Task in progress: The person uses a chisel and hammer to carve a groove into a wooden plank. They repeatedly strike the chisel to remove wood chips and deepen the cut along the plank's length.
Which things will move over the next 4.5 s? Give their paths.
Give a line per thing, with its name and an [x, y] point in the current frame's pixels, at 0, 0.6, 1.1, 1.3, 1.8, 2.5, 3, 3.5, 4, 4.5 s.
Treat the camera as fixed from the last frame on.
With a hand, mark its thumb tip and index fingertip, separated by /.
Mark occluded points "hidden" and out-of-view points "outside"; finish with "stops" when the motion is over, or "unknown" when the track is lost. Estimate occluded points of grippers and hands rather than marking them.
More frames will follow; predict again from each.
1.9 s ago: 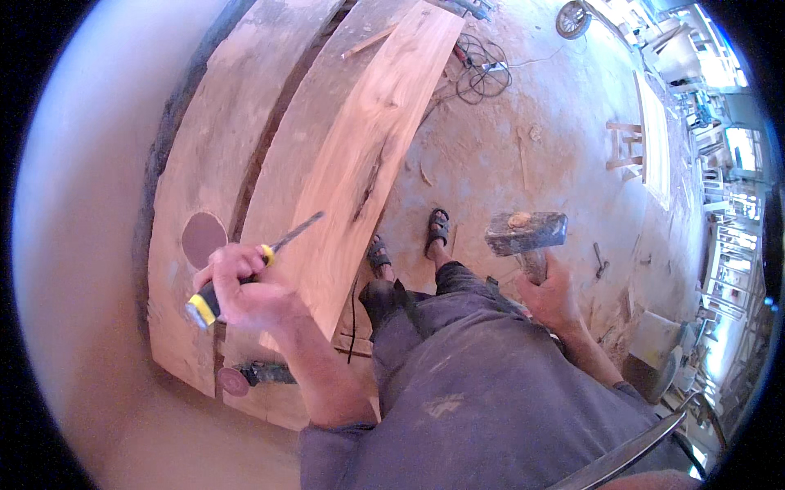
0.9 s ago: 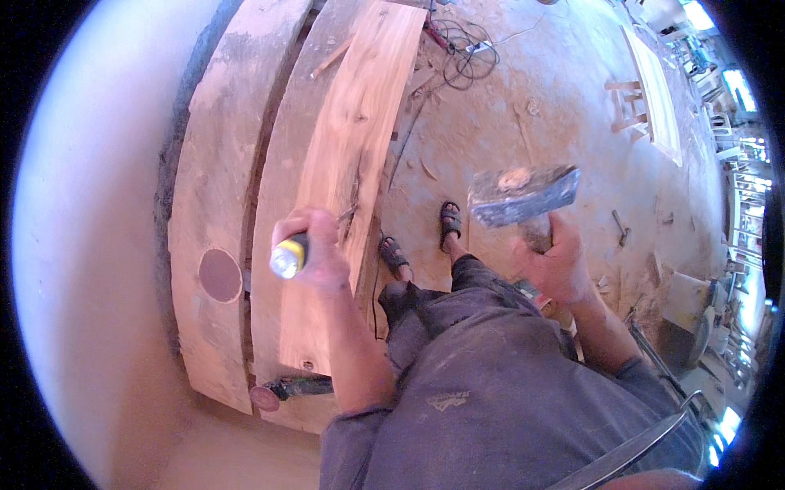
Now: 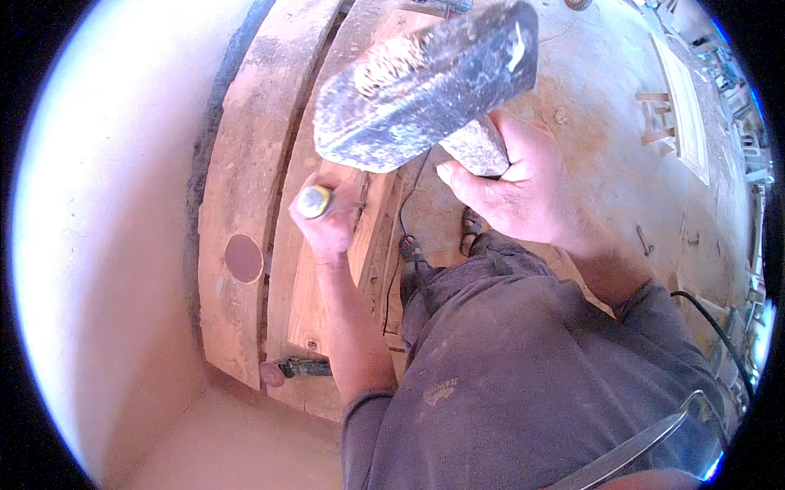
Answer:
chisel with black and yellow handle: [319, 202] [299, 253] [292, 237] [289, 236] [293, 219] [300, 232] [315, 217] [295, 244] [295, 235] [304, 203]
hammer with steel head and wooden handle: [442, 104] [365, 134] [372, 123] [368, 138] [363, 121] [245, 216] [252, 205] [359, 121] [343, 123] [268, 187]
left hand: [340, 184]/[339, 191] [278, 245]/[272, 245] [258, 222]/[263, 229] [254, 222]/[262, 231] [275, 192]/[276, 206] [304, 198]/[304, 207] [294, 194]/[292, 198] [266, 238]/[265, 250] [270, 221]/[271, 225] [305, 180]/[294, 179]
right hand: [449, 162]/[453, 133] [413, 171]/[405, 149] [403, 174]/[397, 149] [399, 176]/[394, 153] [402, 156]/[392, 134] [320, 157]/[305, 148] [317, 146]/[300, 149] [406, 138]/[403, 120] [390, 141]/[386, 121] [335, 134]/[321, 128]

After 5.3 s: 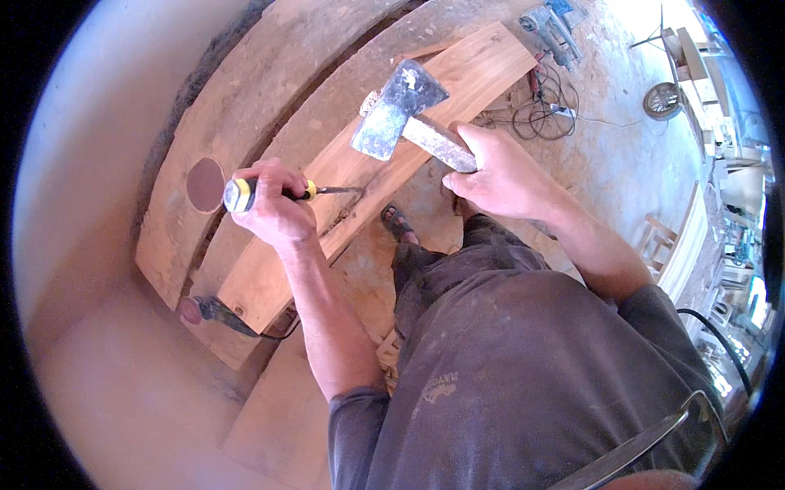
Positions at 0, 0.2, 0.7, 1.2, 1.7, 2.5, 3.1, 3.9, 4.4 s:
chisel with black and yellow handle: [294, 192] [302, 156] [323, 184] [259, 208] [287, 202] [304, 240] [318, 241] [337, 213] [306, 259]
hammer with steel head and wooden handle: [413, 124] [403, 69] [282, 130] [439, 127] [468, 138] [448, 118] [448, 120] [345, 155] [423, 147]
left hand: [277, 164]/[273, 175] [316, 134]/[316, 142] [312, 149]/[316, 152] [234, 195]/[218, 187] [256, 176]/[256, 189] [299, 211]/[303, 230] [325, 207]/[329, 224] [356, 169]/[343, 167] [276, 261]/[282, 274]
right hand: [452, 174]/[462, 156] [441, 138]/[454, 115] [397, 134]/[389, 111] [472, 175]/[474, 152] [493, 183]/[496, 160] [490, 162]/[492, 140] [490, 166]/[490, 139] [460, 143]/[447, 121] [481, 165]/[469, 146]

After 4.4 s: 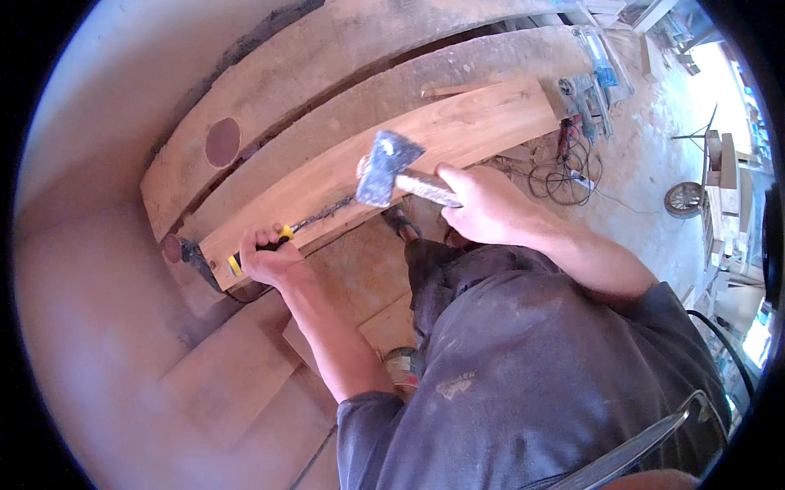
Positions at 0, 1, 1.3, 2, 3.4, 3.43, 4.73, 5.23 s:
chisel with black and yellow handle: [277, 240] [273, 228] [278, 210] [274, 234] [302, 164] [303, 167] [280, 217] [305, 195]
hammer with steel head and wooden handle: [402, 176] [419, 155] [414, 148] [384, 144] [282, 126] [283, 127] [416, 147] [406, 142]
left hand: [252, 233]/[253, 246] [274, 205]/[270, 221] [290, 190]/[287, 200] [257, 219]/[252, 237] [326, 137]/[325, 154] [328, 137]/[326, 155] [258, 190]/[261, 204] [337, 165]/[331, 181]
right hand: [450, 208]/[446, 187] [457, 199]/[462, 181] [450, 194]/[455, 176] [438, 181]/[436, 163] [374, 133]/[360, 108] [376, 133]/[362, 109] [457, 189]/[461, 174] [445, 192]/[453, 170]

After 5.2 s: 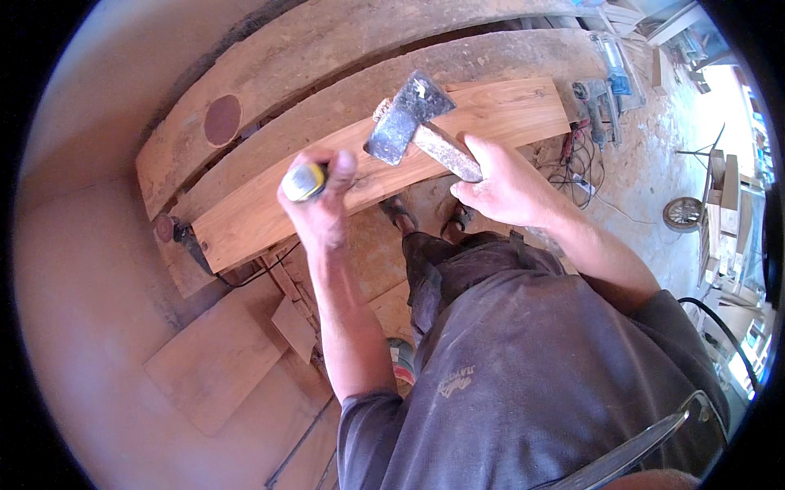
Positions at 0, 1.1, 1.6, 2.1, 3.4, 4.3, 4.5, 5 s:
chisel with black and yellow handle: [309, 179] hidden [264, 194] [274, 187] [290, 183] [309, 189] [268, 199] [270, 210]
hammer with steel head and wooden handle: [421, 131] [317, 215] [540, 173] [524, 220] [505, 200] [256, 173] [319, 154] [444, 176]
left hand: [345, 150]/[338, 166] [348, 172]/[347, 171] [250, 189]/[230, 175] [242, 159]/[249, 175] [275, 159]/[275, 179] [343, 161]/[324, 152] [296, 168]/[289, 168] [222, 209]/[229, 202]
right hand: [458, 187]/[467, 165] [411, 184]/[386, 173] [547, 219]/[556, 206] [528, 268]/[531, 249] [521, 246]/[526, 232] [396, 171]/[379, 149] [428, 162]/[412, 146] [485, 217]/[482, 183]

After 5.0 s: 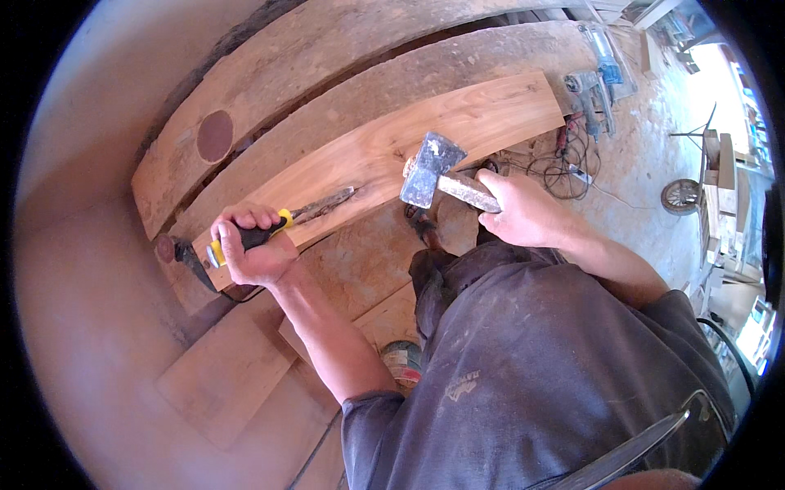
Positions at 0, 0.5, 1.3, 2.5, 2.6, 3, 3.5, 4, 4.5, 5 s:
chisel with black and yellow handle: [272, 225] [289, 176] [301, 175] [264, 215] [273, 212] [274, 207] [270, 207] [265, 208] [286, 213] [299, 181]
hammer with steel head and wooden handle: [444, 180] [451, 171] [374, 82] [454, 166] [453, 165] [444, 162] [335, 181] [464, 161] stops
left hand: [224, 228]/[231, 220] [286, 135]/[290, 147] [326, 145]/[326, 157] [240, 195]/[238, 217] [251, 190]/[247, 211] [289, 178]/[285, 193] [344, 172]/[332, 165] [243, 197]/[228, 197] [253, 190]/[263, 211] [316, 147]/[309, 167]
right hand: [487, 218]/[482, 184] [492, 212]/[487, 182] [431, 155]/[438, 118] [491, 209]/[491, 185] [489, 209]/[490, 183] [481, 204]/[486, 179] [436, 176]/[423, 157] [502, 206]/[500, 177] [504, 210]/[500, 180] [501, 206]/[498, 173]

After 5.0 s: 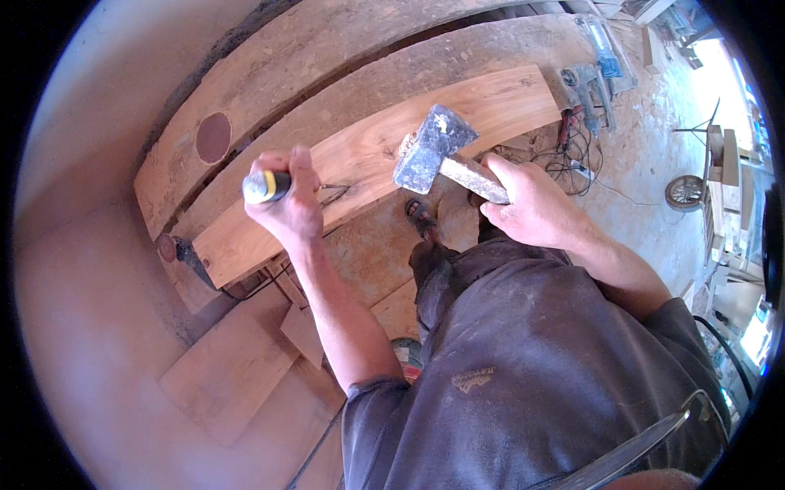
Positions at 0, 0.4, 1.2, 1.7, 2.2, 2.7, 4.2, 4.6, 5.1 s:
chisel with black and yellow handle: [285, 185] [279, 178] [241, 234] [286, 216] [275, 221] [281, 223] [273, 235] [257, 237] [264, 236]
hammer with steel head and wooden handle: [448, 162] [433, 126] [413, 142] [423, 149] [434, 158] [440, 161] [431, 157] [469, 168] [463, 170]
left hand: [300, 151]/[294, 170] [284, 144]/[289, 158] [216, 210]/[212, 224] [255, 191]/[260, 203] [226, 210]/[250, 220] [237, 207]/[264, 222] [230, 228]/[247, 243] [218, 228]/[233, 241] [238, 228]/[245, 243]
right hand: [488, 205]/[486, 171] [481, 185]/[477, 154] [456, 191]/[461, 162] [461, 199]/[469, 178] [469, 207]/[478, 182] [474, 210]/[484, 186] [476, 198]/[478, 177] [495, 220]/[497, 188] [487, 218]/[489, 197]

